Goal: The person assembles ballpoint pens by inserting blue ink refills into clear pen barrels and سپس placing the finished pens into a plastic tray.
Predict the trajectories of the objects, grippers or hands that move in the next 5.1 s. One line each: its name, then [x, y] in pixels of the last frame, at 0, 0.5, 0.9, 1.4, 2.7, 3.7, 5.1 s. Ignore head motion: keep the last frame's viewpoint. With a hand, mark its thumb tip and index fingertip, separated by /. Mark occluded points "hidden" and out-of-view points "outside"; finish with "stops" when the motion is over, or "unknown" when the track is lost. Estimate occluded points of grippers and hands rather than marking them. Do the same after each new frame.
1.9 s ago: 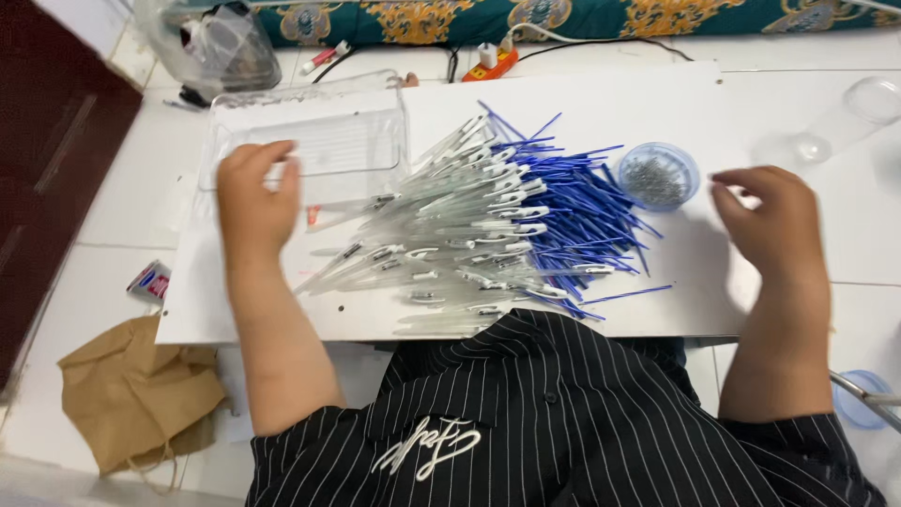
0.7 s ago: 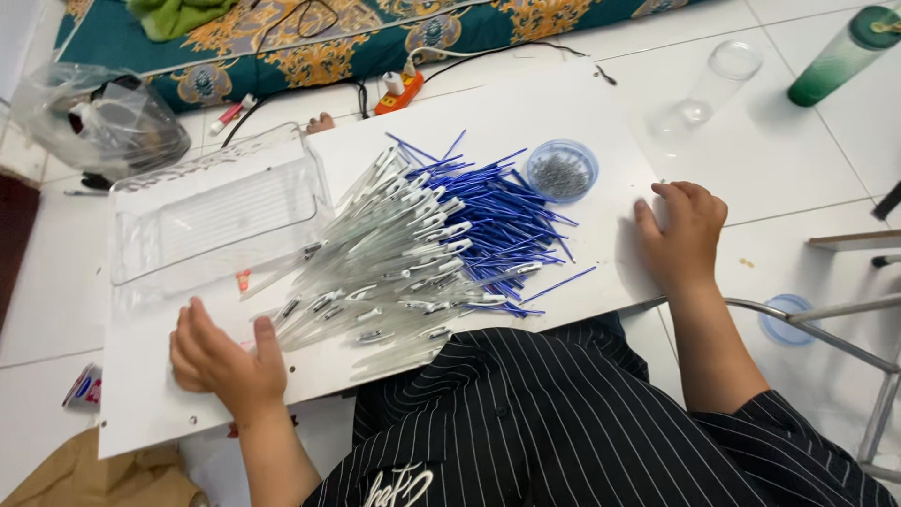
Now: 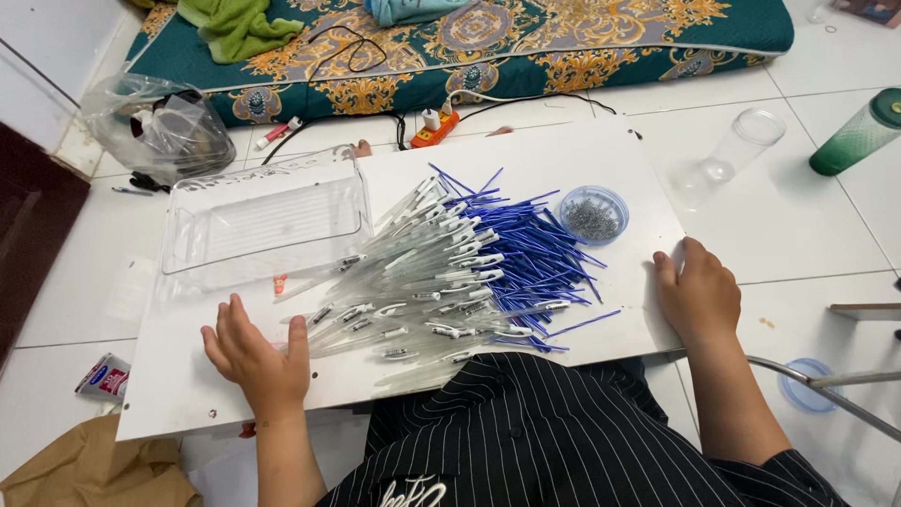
clear pen barrel with white clip: hidden hidden hidden [403, 274] [438, 198] [454, 209] [468, 225]
left hand: [297, 319]/[234, 302] [421, 278]/[420, 252] [419, 271]/[416, 257] [419, 273]/[412, 266] [427, 208]/[434, 196] [443, 217]/[452, 204] [459, 231]/[467, 223]
right hand: [664, 258]/[683, 253] [662, 259]/[681, 255] [661, 259]/[681, 256] [660, 259]/[682, 251] [586, 208]/[586, 200] [535, 176]/[529, 166] [512, 201]/[512, 222]

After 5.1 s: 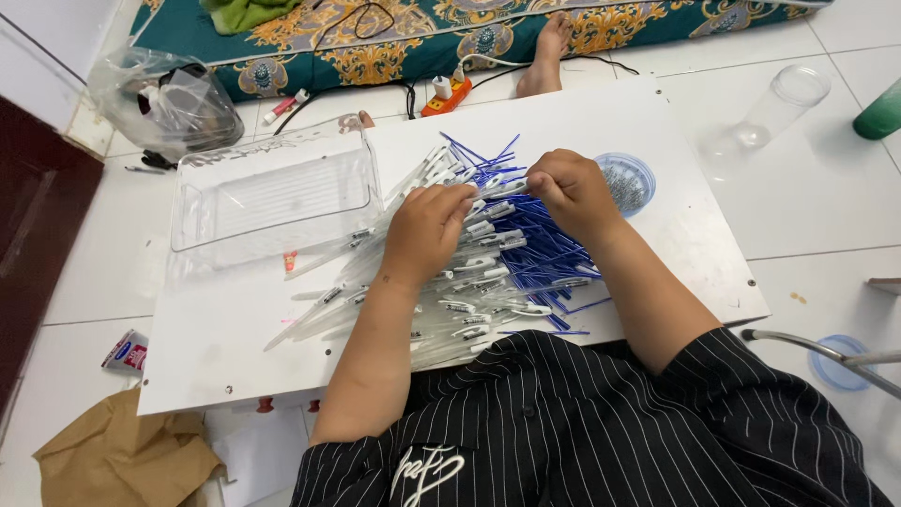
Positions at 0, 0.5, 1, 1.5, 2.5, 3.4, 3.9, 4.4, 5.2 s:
clear pen barrel with white clip: [479, 196] [476, 189] [478, 189] [477, 187] [450, 164] [455, 169] [464, 173] [472, 180] [475, 185]
blue ink refill: hidden hidden hidden hidden hidden [558, 149] [578, 127] [568, 134] [555, 144]
left hand: [469, 201]/[478, 193] [462, 195]/[467, 187] [464, 196]/[470, 190] [461, 197]/[468, 188] [435, 180]/[445, 169] [440, 184]/[449, 174] [447, 187]/[456, 177] [453, 194]/[461, 183] [457, 197]/[465, 185]
right hand: [526, 169]/[525, 192] [518, 178]/[506, 155] [530, 166]/[510, 161] [530, 171]/[503, 161] [525, 191]/[521, 182] [585, 120]/[576, 130] [637, 95]/[624, 103] [630, 100]/[616, 108] [602, 114]/[594, 122]

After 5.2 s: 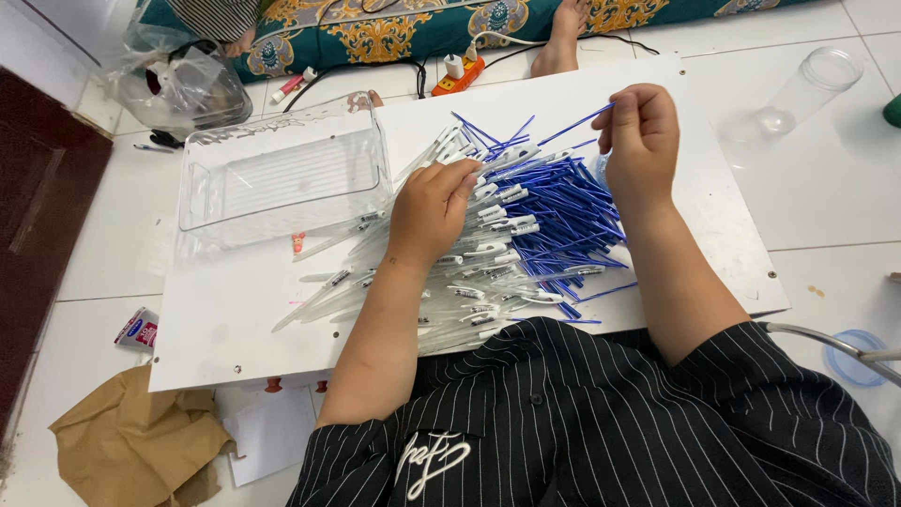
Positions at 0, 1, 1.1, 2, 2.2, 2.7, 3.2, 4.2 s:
clear pen barrel with white clip: [489, 168] [410, 139] [409, 137] [466, 142] [461, 140] [465, 143] [465, 144] [450, 135]
blue ink refill: [574, 125] [412, 148] [410, 145] hidden hidden hidden hidden hidden
left hand: [470, 179]/[478, 167] [415, 159]/[421, 145] [413, 156]/[423, 143] [452, 161]/[460, 145] [451, 161]/[457, 143] [453, 163]/[461, 141] [451, 160]/[460, 140] [436, 160]/[445, 137]
right hand: [625, 93]/[617, 103] [594, 117]/[588, 98] [601, 117]/[592, 101] [617, 156]/[610, 156] [594, 146]/[592, 144] [560, 164]/[550, 145] [572, 176]/[562, 166] [581, 154]/[567, 150]

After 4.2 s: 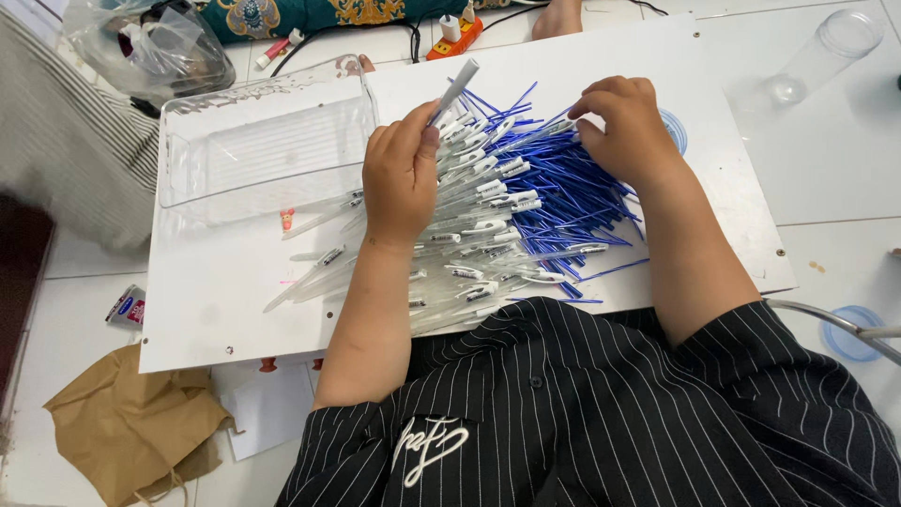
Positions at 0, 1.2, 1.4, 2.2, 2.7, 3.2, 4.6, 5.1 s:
clear pen barrel with white clip: [443, 103] [307, 90] [380, 102] [476, 115] [483, 125] [488, 136] [503, 148] [427, 89]
blue ink refill: hidden [318, 106] [380, 113] hidden hidden hidden [495, 151] [421, 99]
small blue pen plunger: hidden hidden hidden [564, 72] [547, 110] [545, 121] hidden hidden
left hand: [429, 130]/[438, 106] [328, 128]/[338, 99] [387, 136]/[395, 107] [456, 135]/[469, 111] [455, 144]/[470, 121] [458, 149]/[474, 129] [482, 165]/[487, 154] [411, 122]/[419, 106]
right hand: [584, 124]/[569, 120] [665, 122]/[658, 114] [626, 126]/[624, 124] [580, 90]/[571, 87] [563, 110]/[556, 103] [560, 119]/[551, 113] [560, 112]/[557, 164] [562, 106]/[540, 134]

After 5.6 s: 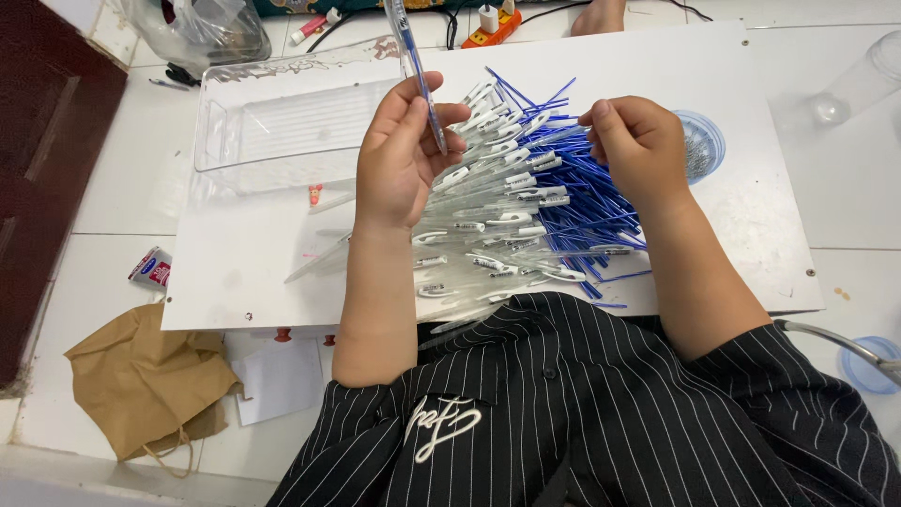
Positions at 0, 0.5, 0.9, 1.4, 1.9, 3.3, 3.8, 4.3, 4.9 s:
clear pen barrel with white clip: [417, 73] [349, 57] [347, 132] hidden hidden hidden hidden hidden hidden
blue ink refill: [424, 92] [351, 67] [342, 132] hidden hidden hidden hidden hidden hidden
left hand: [422, 101]/[437, 82] [354, 93]/[352, 68] [312, 137]/[337, 130] [540, 124]/[538, 107] [668, 183]/[690, 174] [646, 159]/[662, 146] [471, 180]/[486, 188] [436, 153]/[454, 136] [449, 141]/[463, 137]
right hand: [600, 104]/[581, 127] [592, 109]/[577, 123] [574, 122]/[576, 134] [553, 62]/[586, 105] outside/[590, 10] outside [606, 58]/[595, 50] [662, 119]/[668, 116] [664, 127]/[659, 135]

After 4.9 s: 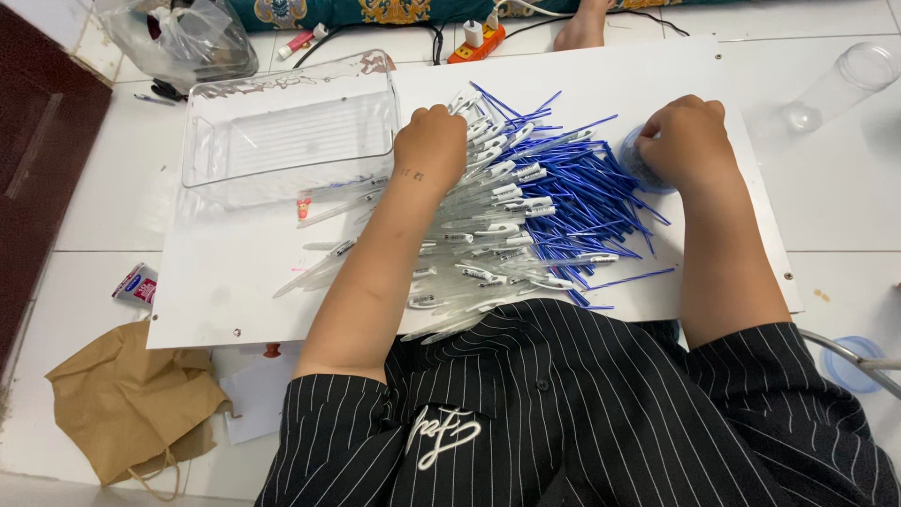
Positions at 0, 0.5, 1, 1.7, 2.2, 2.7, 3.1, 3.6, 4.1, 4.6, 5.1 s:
clear pen barrel with white clip: hidden hidden [490, 127] [485, 142] [491, 144] [497, 147] [498, 154] [499, 149] [477, 132] [484, 142] [494, 149]
blue ink refill: hidden hidden hidden hidden hidden hidden hidden hidden hidden [564, 145] [545, 141]
left hand: [439, 151]/[452, 148] [460, 134]/[460, 130] [485, 136]/[493, 127] [485, 152]/[489, 133] [493, 157]/[493, 135] [495, 160]/[494, 140] [497, 167]/[500, 143] [497, 164]/[496, 147] [478, 145]/[477, 130] [483, 155]/[482, 140] [491, 161]/[492, 147]
right hand: [645, 136]/[641, 143] [642, 138]/[642, 147] [651, 133]/[646, 131] [651, 97]/[650, 100] [523, 144]/[523, 133] [530, 152]/[536, 139] [532, 146]/[533, 136] [539, 130]/[524, 130] [553, 172]/[552, 166] [567, 121]/[561, 124] [535, 147]/[541, 138]

